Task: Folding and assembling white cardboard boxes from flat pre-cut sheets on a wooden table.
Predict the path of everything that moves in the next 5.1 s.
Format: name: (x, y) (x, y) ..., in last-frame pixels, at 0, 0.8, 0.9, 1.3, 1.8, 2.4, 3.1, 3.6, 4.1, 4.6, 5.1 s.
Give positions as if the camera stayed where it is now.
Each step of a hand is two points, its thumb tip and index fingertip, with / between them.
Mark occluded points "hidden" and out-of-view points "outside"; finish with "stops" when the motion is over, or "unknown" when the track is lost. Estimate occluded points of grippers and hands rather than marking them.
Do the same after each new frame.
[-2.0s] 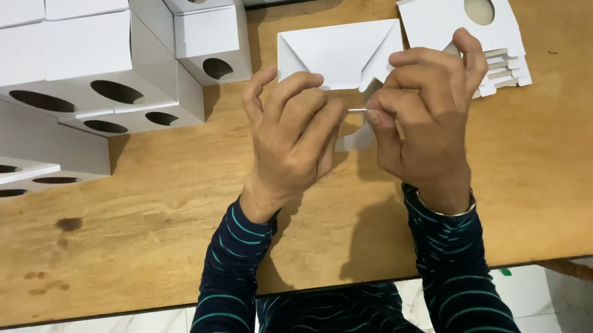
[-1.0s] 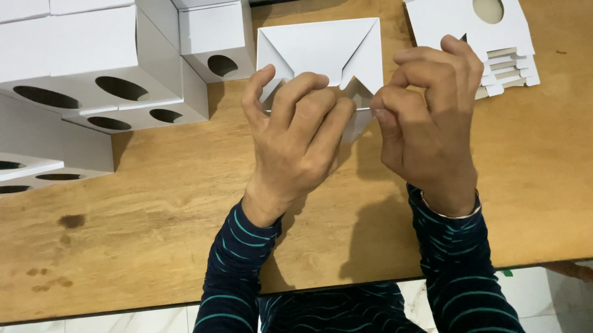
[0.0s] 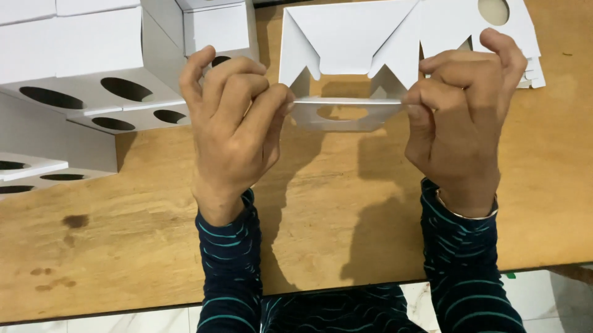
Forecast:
white cardboard box with oval window: (348, 67) (383, 77) (368, 81) (355, 62) (329, 54) (355, 88) (362, 87) (351, 89) (358, 88) (361, 94) (369, 91)
left hand: (287, 90)/(283, 95) (338, 108)/(343, 108) (333, 113)/(329, 105) (275, 87)/(286, 95) (322, 91)/(285, 58) (320, 106)/(268, 51) (303, 111)/(301, 103) (320, 132)/(289, 101) (336, 140)/(291, 103) (349, 151)/(288, 96) (308, 125)/(290, 85)
right hand: (422, 96)/(415, 94) (377, 95)/(369, 107) (372, 98)/(383, 108) (422, 81)/(419, 88) (359, 115)/(349, 118) (387, 128)/(424, 56) (397, 130)/(402, 62) (377, 140)/(409, 59) (383, 145)/(421, 60) (395, 141)/(424, 60) (418, 134)/(456, 51)

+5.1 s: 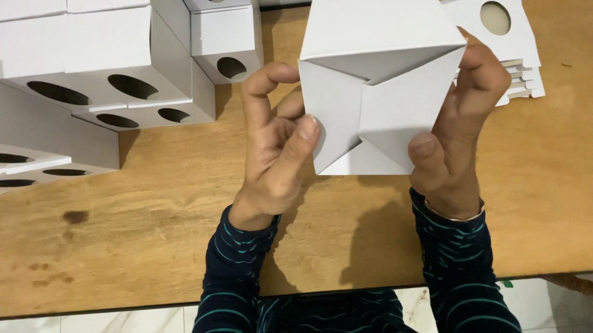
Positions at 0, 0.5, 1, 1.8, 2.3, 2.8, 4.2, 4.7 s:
white cardboard box with oval window: (375, 91) (370, 94) (348, 89) (410, 97) (395, 92) (379, 88) (407, 60) (394, 62)
left hand: (314, 122)/(297, 83) (320, 126)/(289, 63) (341, 126)/(276, 60) (347, 152)/(375, 141) (338, 118)/(368, 113) (365, 145)/(316, 51) (301, 95)/(352, 92) (318, 90)/(343, 94)
right hand: (421, 134)/(460, 55) (396, 135)/(420, 62) (381, 138)/(410, 58) (456, 195)/(547, 46) (401, 126)/(471, 54) (369, 134)/(427, 84) (384, 87)/(387, 111) (370, 94)/(386, 116)

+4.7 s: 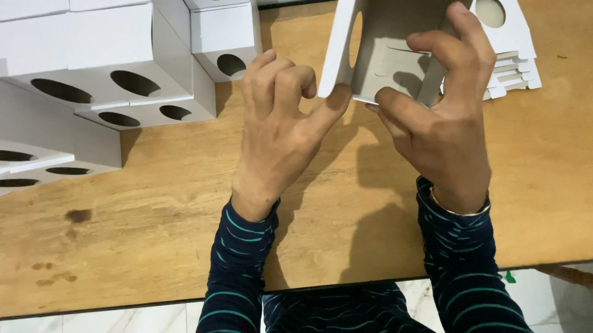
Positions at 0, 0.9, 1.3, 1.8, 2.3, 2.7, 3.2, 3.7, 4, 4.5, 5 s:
white cardboard box with oval window: (394, 48) (386, 53) (389, 57) (390, 62) (392, 62) (390, 61) (383, 62) (376, 56) (367, 67) (384, 65) (372, 65)
left hand: (319, 80)/(344, 82) (358, 93)/(349, 87) (328, 82)/(347, 97) (340, 92)/(356, 97) (337, 90)/(361, 96) (356, 97)/(364, 103) (340, 107)/(360, 109) (349, 102)/(365, 106) (351, 111)/(356, 111) (357, 111)/(370, 116) (337, 109)/(363, 117)
right hand: (371, 81)/(387, 102) (371, 99)/(382, 99) (372, 104)/(383, 96) (376, 94)/(375, 96) (377, 96)/(379, 104) (380, 97)/(384, 109) (381, 102)/(382, 110) (385, 99)/(382, 107) (389, 102)/(388, 96) (388, 107)/(384, 120) (395, 106)/(391, 111)

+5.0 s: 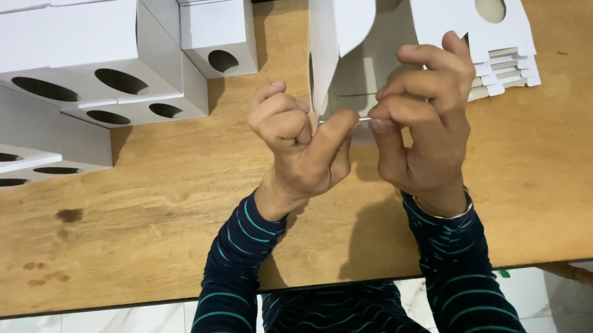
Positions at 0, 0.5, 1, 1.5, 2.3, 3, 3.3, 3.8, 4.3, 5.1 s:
white cardboard box with oval window: (361, 67) (353, 71) (365, 68) (345, 75) (335, 69) (329, 67) (322, 69) (333, 70) (334, 72) (362, 69)
left hand: (326, 111)/(353, 120) (349, 121)/(347, 118) (365, 124)/(368, 121) (348, 125)/(344, 118) (369, 132)/(343, 125) (354, 130)/(349, 135) (364, 135)/(347, 127) (368, 135)/(350, 132) (359, 122)/(348, 114) (308, 92)/(333, 109)
right hand: (385, 109)/(381, 114) (382, 119)/(394, 88) (386, 119)/(385, 120) (386, 119)/(384, 109) (388, 114)/(386, 109) (381, 126)/(375, 124) (400, 144)/(397, 108) (392, 123)/(386, 119) (381, 114)/(380, 104) (370, 104)/(373, 99)

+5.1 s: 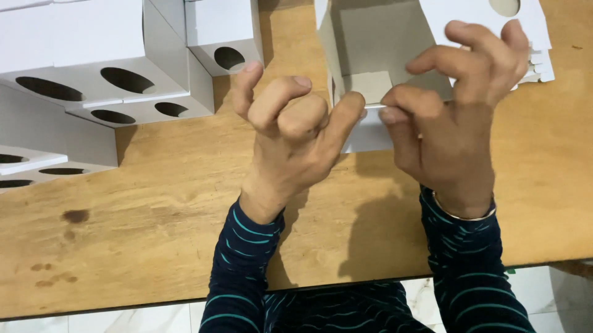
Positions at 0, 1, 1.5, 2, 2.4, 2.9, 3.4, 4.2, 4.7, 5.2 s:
white cardboard box with oval window: (382, 69) (387, 72) (376, 60) (386, 66) (383, 79) (368, 107) (389, 62) (381, 49) (382, 90) (394, 81)
left hand: (325, 93)/(350, 110) (332, 109)/(366, 121) (322, 100)/(338, 113) (393, 130)/(326, 38) (349, 156)/(293, 26) (301, 185)/(300, 56) (366, 135)/(357, 80) (338, 98)/(347, 100) (353, 118)/(350, 109) (353, 119)/(358, 120)
right hand: (391, 105)/(392, 100) (400, 111)/(401, 113) (429, 96)/(423, 100) (387, 134)/(383, 114) (519, 98)/(547, 42) (410, 169)/(420, 118) (374, 119)/(390, 118) (388, 94)/(388, 95) (389, 109)/(387, 112) (395, 117)/(386, 121)

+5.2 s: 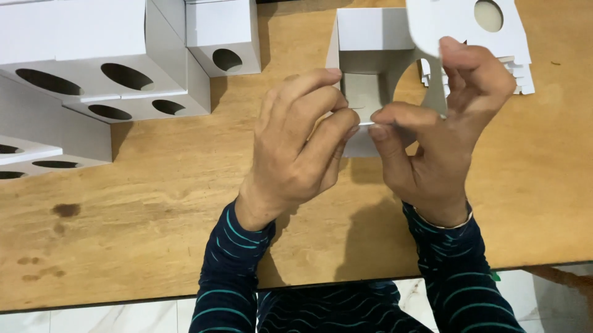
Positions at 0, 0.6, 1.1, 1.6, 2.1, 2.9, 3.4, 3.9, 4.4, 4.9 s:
white cardboard box with oval window: (382, 83) (377, 94) (365, 84) (357, 79) (364, 78) (353, 77) (363, 75) (363, 88) (353, 77) (345, 60)
left hand: (343, 116)/(349, 119) (343, 135)/(348, 116) (346, 110)/(341, 106) (339, 107)/(339, 106) (343, 113)/(340, 111) (338, 106)/(337, 105) (336, 110)/(339, 108) (344, 114)/(341, 110) (346, 98)/(341, 96) (331, 94)/(338, 95)
right hand: (382, 117)/(374, 121) (382, 124)/(373, 124) (367, 106)/(360, 108) (363, 113)/(357, 106) (365, 111)/(357, 110) (359, 104)/(352, 106) (366, 109)/(360, 112) (367, 111)/(363, 110) (359, 92)/(362, 99) (361, 83)/(364, 89)

